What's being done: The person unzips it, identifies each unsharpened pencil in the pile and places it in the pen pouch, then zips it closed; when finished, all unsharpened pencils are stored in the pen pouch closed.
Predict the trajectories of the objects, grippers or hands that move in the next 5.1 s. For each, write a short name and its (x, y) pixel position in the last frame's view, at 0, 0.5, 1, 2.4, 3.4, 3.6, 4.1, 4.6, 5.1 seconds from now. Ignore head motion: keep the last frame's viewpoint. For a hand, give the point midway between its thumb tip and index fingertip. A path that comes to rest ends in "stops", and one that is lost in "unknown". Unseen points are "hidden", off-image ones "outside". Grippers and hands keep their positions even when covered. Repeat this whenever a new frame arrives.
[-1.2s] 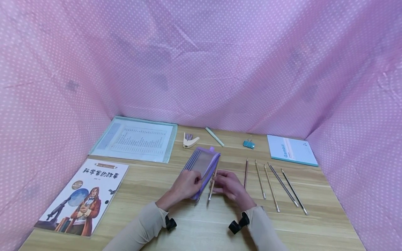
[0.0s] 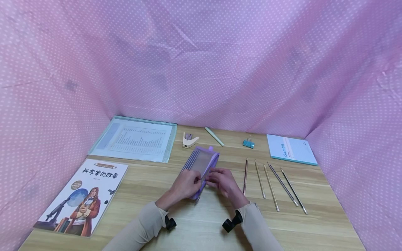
left hand: (198, 184) (198, 184) (199, 184) (198, 185) (189, 180) (189, 179) (179, 177) (178, 170) (176, 171)
right hand: (208, 174) (217, 167) (227, 157) (214, 154) (226, 166) (226, 168) (227, 169) (229, 172) (230, 173)

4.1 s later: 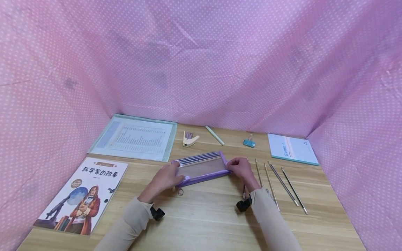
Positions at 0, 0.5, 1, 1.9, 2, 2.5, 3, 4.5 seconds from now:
right hand: (227, 168) (229, 171) (230, 173) (213, 175) (205, 178) (178, 191) (174, 192) (180, 188)

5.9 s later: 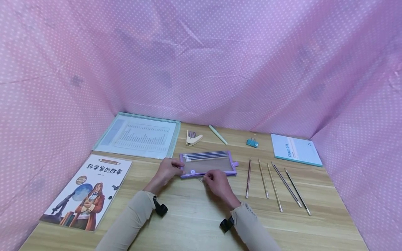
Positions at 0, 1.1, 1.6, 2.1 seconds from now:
right hand: (202, 180) (218, 178) (226, 178) (231, 177)

